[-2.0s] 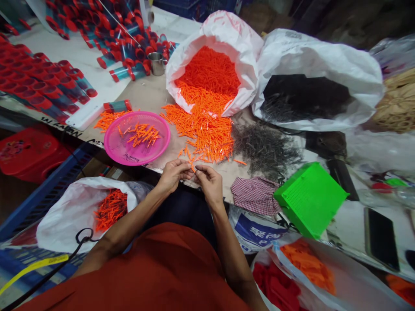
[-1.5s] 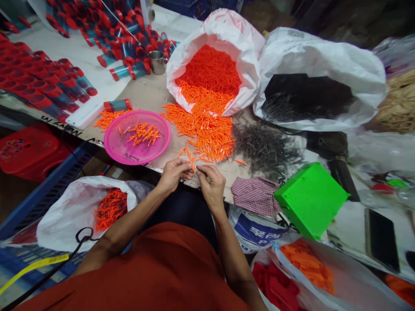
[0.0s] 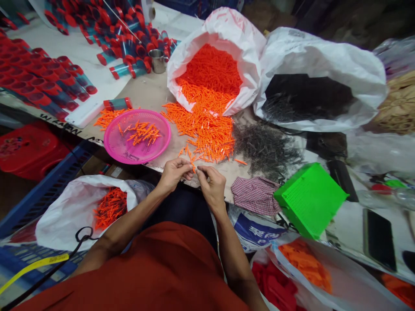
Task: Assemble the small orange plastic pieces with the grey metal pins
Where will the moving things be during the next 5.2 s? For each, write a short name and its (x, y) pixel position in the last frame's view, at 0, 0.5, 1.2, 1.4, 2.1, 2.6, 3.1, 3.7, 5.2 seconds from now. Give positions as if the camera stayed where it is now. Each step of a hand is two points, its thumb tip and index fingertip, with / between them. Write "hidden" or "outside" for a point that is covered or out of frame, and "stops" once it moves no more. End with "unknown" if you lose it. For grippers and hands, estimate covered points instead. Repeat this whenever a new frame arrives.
left hand: (194, 165)/(191, 166) (194, 166)/(192, 167) (194, 166)/(191, 168) (193, 167)/(191, 168) (192, 166)/(190, 167) (194, 166)/(192, 167) (193, 165)/(190, 166) (191, 155)/(190, 159) (193, 162)/(191, 165)
right hand: (199, 171)/(195, 169) (198, 171)/(194, 169) (196, 169)/(194, 171) (195, 169)/(194, 172) (197, 166)/(195, 169) (198, 167)/(196, 170) (197, 171)/(197, 168) (198, 170)/(199, 164) (205, 171)/(204, 166)

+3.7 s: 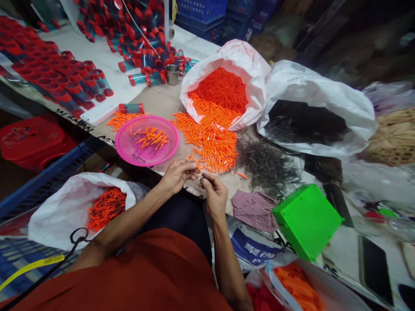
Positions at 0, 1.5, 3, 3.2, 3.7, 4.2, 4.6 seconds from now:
small orange plastic piece: (198, 168) (200, 172) (202, 177) stops
grey metal pins: (203, 175) (212, 177) (208, 179) (208, 178) (209, 180) (207, 180) hidden
left hand: (198, 164)/(196, 167) (200, 170)/(197, 173) (202, 174)/(200, 178) stops

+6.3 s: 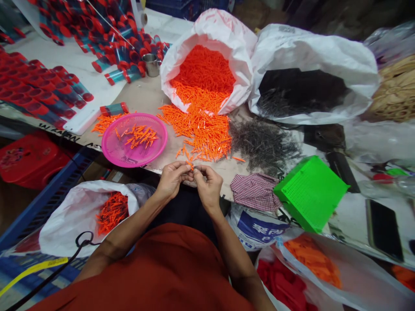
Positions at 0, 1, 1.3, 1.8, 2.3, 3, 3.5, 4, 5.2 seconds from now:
right hand: (196, 170)/(193, 169) (202, 168)/(205, 166) (197, 171)/(196, 167) stops

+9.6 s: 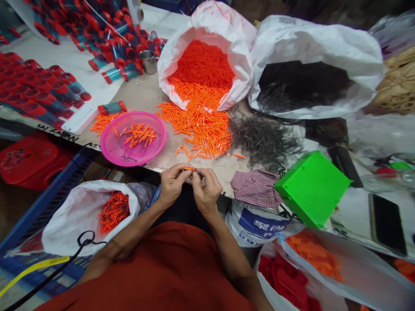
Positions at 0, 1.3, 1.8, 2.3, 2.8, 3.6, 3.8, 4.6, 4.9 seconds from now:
small orange plastic piece: (189, 168) (193, 166) (203, 169) stops
left hand: (190, 172)/(192, 170) (194, 168)/(196, 167) (192, 160)/(192, 160) (191, 155)/(189, 161) (194, 160)/(190, 161) (193, 161)/(190, 161) (192, 160)/(190, 161) (190, 158)/(190, 159) (191, 152)/(194, 150)
right hand: (195, 174)/(192, 173) (198, 170)/(195, 169) (209, 173)/(205, 171) stops

